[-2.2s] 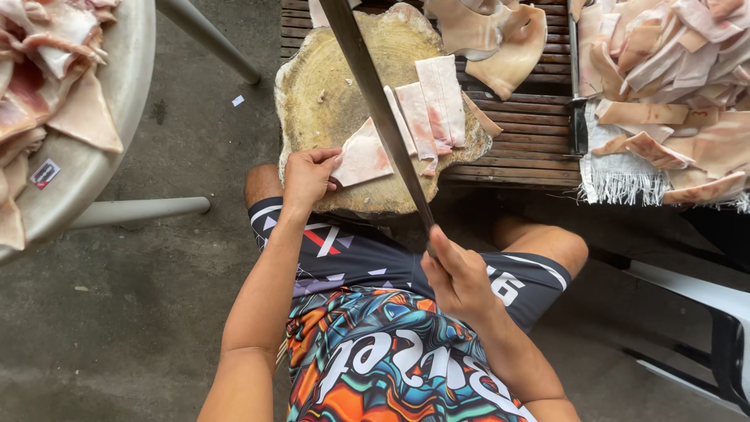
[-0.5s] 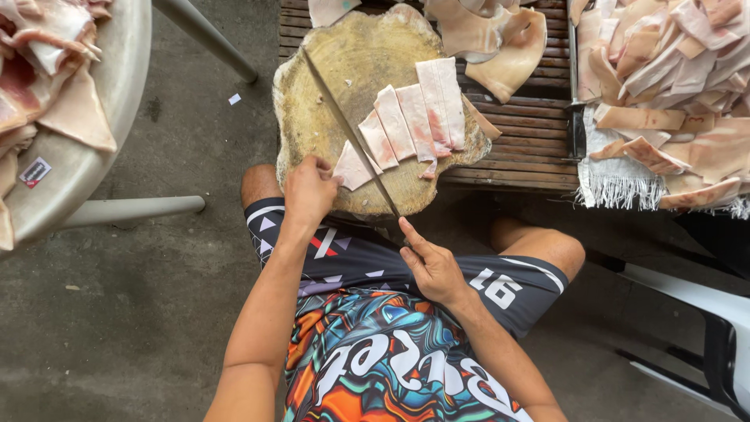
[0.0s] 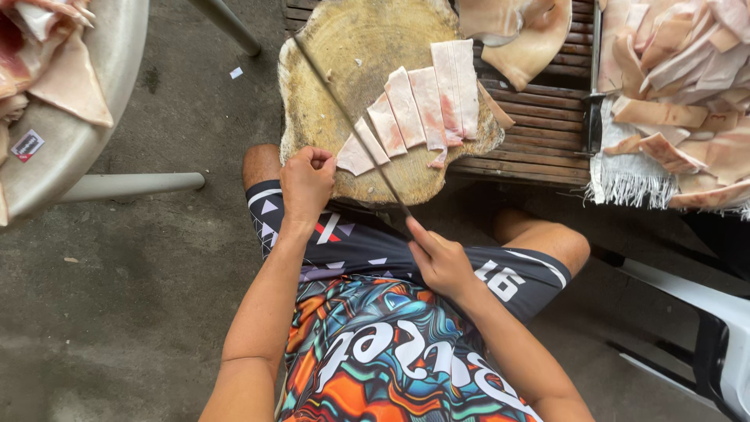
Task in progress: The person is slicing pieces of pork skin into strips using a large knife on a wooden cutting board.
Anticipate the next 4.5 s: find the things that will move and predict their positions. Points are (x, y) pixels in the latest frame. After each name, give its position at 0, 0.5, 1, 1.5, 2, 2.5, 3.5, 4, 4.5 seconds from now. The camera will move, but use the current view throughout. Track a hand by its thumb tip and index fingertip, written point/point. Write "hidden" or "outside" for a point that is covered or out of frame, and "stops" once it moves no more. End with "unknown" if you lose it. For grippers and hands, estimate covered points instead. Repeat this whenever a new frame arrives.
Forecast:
large knife: (354, 131) (367, 150) (353, 166) (429, 117) (353, 181) (337, 149) (339, 164) (402, 102) (514, 95)
pink-stained pork skin piece: (416, 108) (416, 125) (415, 111) (415, 111) (415, 111) (415, 111) (415, 111) (422, 109) (436, 109)
left hand: (332, 161)/(329, 159) (338, 172)/(332, 164) (326, 175)/(323, 171) (359, 160)/(350, 142) (277, 151)/(272, 140) (330, 172)/(322, 164) (307, 180)/(304, 175) (363, 145)/(364, 133) (414, 127)/(373, 104)
right hand: (413, 251)/(415, 222) (419, 247)/(417, 216) (410, 253)/(409, 221) (446, 249)/(458, 211) (423, 267)/(416, 235) (407, 257)/(403, 225) (408, 256)/(401, 226) (436, 231)/(443, 196) (490, 213)/(514, 181)

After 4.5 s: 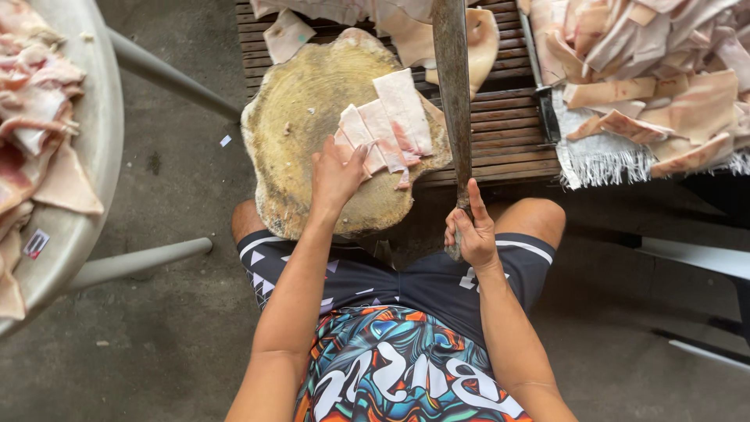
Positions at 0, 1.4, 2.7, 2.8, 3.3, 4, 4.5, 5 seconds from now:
large knife: (455, 100) (439, 96) (412, 111) (410, 109) (424, 99) outside (588, 32) (611, 22)
pink-stained pork skin piece: (387, 127) (364, 120) (354, 106) (361, 115) (387, 119) outside hidden hidden
narrow tan pork skin strip: (431, 115) (431, 115) (431, 115) (431, 115) (431, 115) (431, 115) (444, 102) (486, 98)
left hand: (366, 148)/(327, 133) (405, 114)/(360, 87) (339, 133)/(325, 110) (343, 131)/(337, 108) (389, 142)/(376, 121) outside (435, 98)/(440, 93) (485, 95)/(479, 90)
right hand: (458, 216)/(474, 181) (445, 197)/(457, 162) (437, 207)/(439, 173) (440, 203)/(441, 170) (457, 191)/(461, 153) (676, 128)/(742, 87) (575, 121)/(608, 85) (594, 122)/(636, 83)

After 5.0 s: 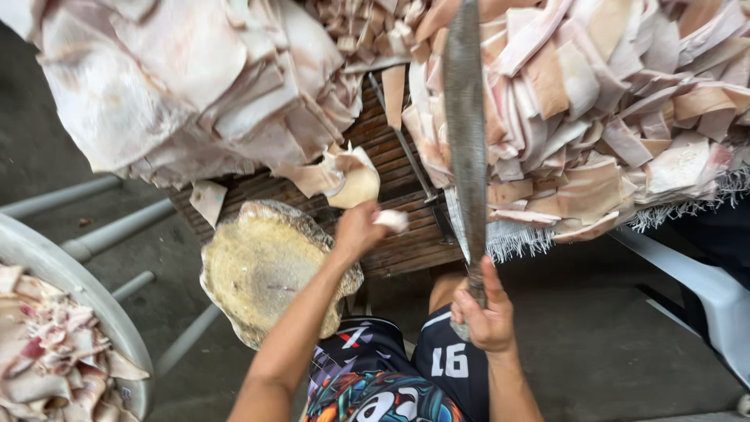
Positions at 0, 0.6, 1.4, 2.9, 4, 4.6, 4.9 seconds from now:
large knife: (468, 152) (506, 143) (346, 270) (327, 334) (304, 417) (303, 340) (294, 361)
broad pork skin piece with white underside: (355, 178) (360, 185) (323, 289) (313, 308) (314, 325) stops
jagged tan pork skin piece: (312, 177) (301, 179) (288, 360) (314, 377) (320, 393) stops
left hand: (386, 219)/(379, 214) (341, 193)/(324, 166) (300, 349)/(301, 322) (318, 363)/(316, 348) (320, 371)/(316, 361) stops
right hand: (463, 295)/(490, 256) (471, 288)/(509, 248) (393, 356)/(390, 322) (390, 378)/(376, 369) outside (382, 392)/(368, 374) (361, 398)/(344, 386)

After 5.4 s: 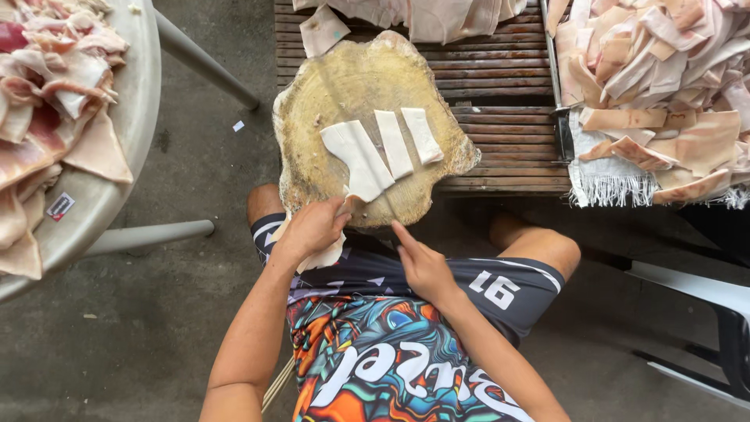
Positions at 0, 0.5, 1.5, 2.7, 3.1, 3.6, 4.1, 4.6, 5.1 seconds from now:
large knife: (359, 150) (375, 150) (387, 155) (407, 136) (407, 140) (387, 146) (343, 151) (365, 182) (326, 164)
broad pork skin piece with white underside: (369, 152) (399, 149) (411, 133) (408, 121) stops
jagged tan pork skin piece: (321, 251) (261, 242) (333, 221) (362, 168) (364, 161) (333, 173) (336, 172) (345, 185) (332, 180)
left hand: (346, 221)/(342, 210) (322, 219)/(319, 214) (333, 198)/(323, 195) (332, 201)/(332, 203) (363, 193)/(352, 184) (306, 183)/(303, 171) (311, 187)/(313, 181) (313, 197)/(309, 185) (310, 212)/(310, 205)
right hand: (406, 255)/(405, 230) (412, 249)/(412, 218) (422, 239)/(422, 209) (427, 225)/(434, 199) (427, 225)/(433, 198) (424, 235)/(431, 199) (404, 251)/(399, 216) (407, 255)/(402, 227) (391, 257)/(384, 227)

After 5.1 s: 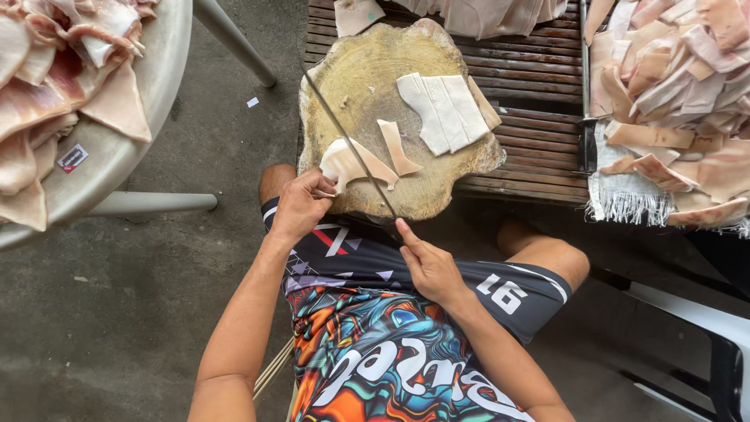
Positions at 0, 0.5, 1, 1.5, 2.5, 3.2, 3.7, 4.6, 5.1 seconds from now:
large knife: (352, 147) (417, 125) (394, 150) (368, 153) (399, 155) (396, 116) (351, 155) (396, 145) (404, 141)
jagged tan pork skin piece: (354, 164) (355, 170) (339, 171) (317, 164) (363, 159) (357, 156) (338, 153) (350, 106) (350, 106)
small pork skin offcut: hidden hidden hidden hidden hidden hidden (370, 151) (380, 162) (386, 177)
left hand: (328, 193)/(329, 186) (320, 190)/(319, 186) (306, 188)/(310, 187) (288, 159)/(285, 146) (351, 152)/(341, 149) (348, 168)/(345, 174) (329, 163)/(331, 168) (373, 186)/(371, 167) (385, 188)/(377, 166)
right hand: (405, 251)/(402, 219) (437, 272)/(449, 249) (430, 245)/(431, 214) (422, 261)/(421, 228) (432, 259)/(434, 225) (434, 262)/(440, 227) (406, 254)/(397, 227) (431, 264)/(439, 229) (432, 263)/(440, 228)

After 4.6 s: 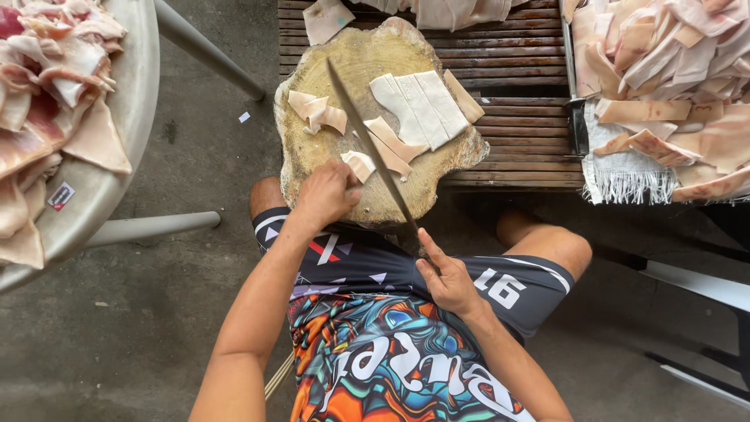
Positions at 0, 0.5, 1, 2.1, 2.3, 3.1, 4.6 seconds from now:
large knife: (370, 147) (379, 141) (350, 157) (356, 155) (362, 156) (323, 150) (496, 115)
broad pork skin piece with white underside: (422, 108) (422, 108) (422, 108) (422, 108) (422, 108) (422, 108) (441, 106)
small pork skin offcut: (359, 165) (365, 179) (333, 179) (360, 189) (353, 190) stops
left hand: (355, 190)/(351, 172) (366, 191)/(357, 169) (324, 197)/(323, 189) (345, 186)/(342, 165) (334, 175)/(333, 154) (310, 211)/(312, 209) (404, 172)/(462, 115)
right hand: (421, 262)/(424, 226) (422, 260)/(425, 224) (407, 263)/(405, 228) (414, 258)/(410, 224) (415, 264)/(414, 231) (396, 266)/(391, 239) (468, 233)/(492, 204)

